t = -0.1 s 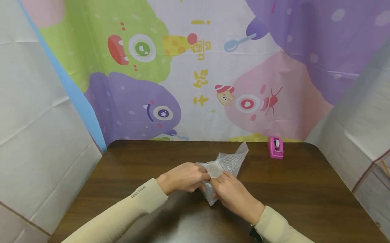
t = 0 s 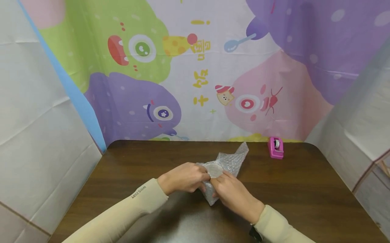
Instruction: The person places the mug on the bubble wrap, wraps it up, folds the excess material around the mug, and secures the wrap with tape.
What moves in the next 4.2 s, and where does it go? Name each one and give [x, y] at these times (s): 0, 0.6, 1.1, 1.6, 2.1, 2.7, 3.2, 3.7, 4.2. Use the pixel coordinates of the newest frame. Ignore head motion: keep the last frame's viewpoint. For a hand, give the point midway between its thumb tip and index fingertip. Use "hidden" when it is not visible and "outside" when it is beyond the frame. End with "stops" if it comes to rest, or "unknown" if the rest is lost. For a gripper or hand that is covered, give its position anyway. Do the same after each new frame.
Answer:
clear bubble wrap sheet: [222, 169] [222, 169] [222, 169] [219, 174] stops
right hand: [209, 187] [211, 186] [208, 184] [213, 174] [224, 156] [227, 146] [230, 138] [238, 143] [240, 148]

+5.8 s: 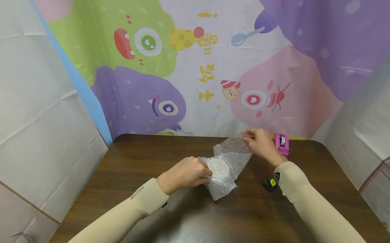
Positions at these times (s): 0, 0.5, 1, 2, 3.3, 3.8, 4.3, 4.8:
clear bubble wrap sheet: [225, 169] [225, 168] [225, 169] [224, 169] [221, 172] [220, 173] [219, 174] [217, 176]
right hand: [239, 136] [239, 137] [238, 136] [233, 139] [222, 145] [219, 149] [214, 156] [212, 164]

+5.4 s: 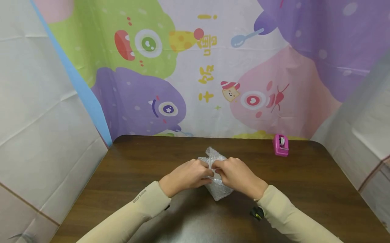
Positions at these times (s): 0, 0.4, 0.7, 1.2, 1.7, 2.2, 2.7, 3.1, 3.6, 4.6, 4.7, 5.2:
right hand: [212, 167] [212, 168] [213, 169] [212, 169] [215, 160] [216, 151] [218, 157] [220, 162] [219, 162] [220, 161] [221, 160] [221, 158]

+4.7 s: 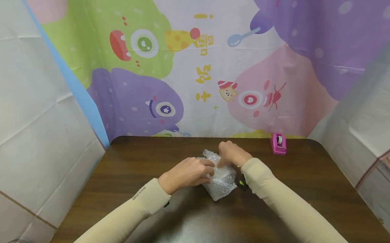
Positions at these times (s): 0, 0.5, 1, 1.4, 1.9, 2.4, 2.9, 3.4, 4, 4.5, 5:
right hand: [219, 160] [219, 158] [219, 159] [219, 160] [218, 161] [218, 162] [218, 162] [217, 163] [220, 154] [234, 147] [250, 148]

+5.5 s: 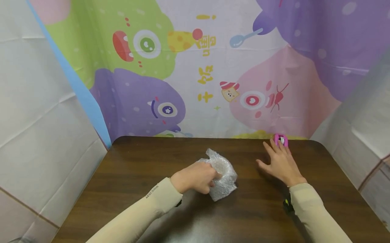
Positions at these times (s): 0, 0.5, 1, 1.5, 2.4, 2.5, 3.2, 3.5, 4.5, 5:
right hand: [256, 150] [263, 143] [271, 141] [277, 133] [280, 139] [280, 141] [276, 145] [275, 148] stops

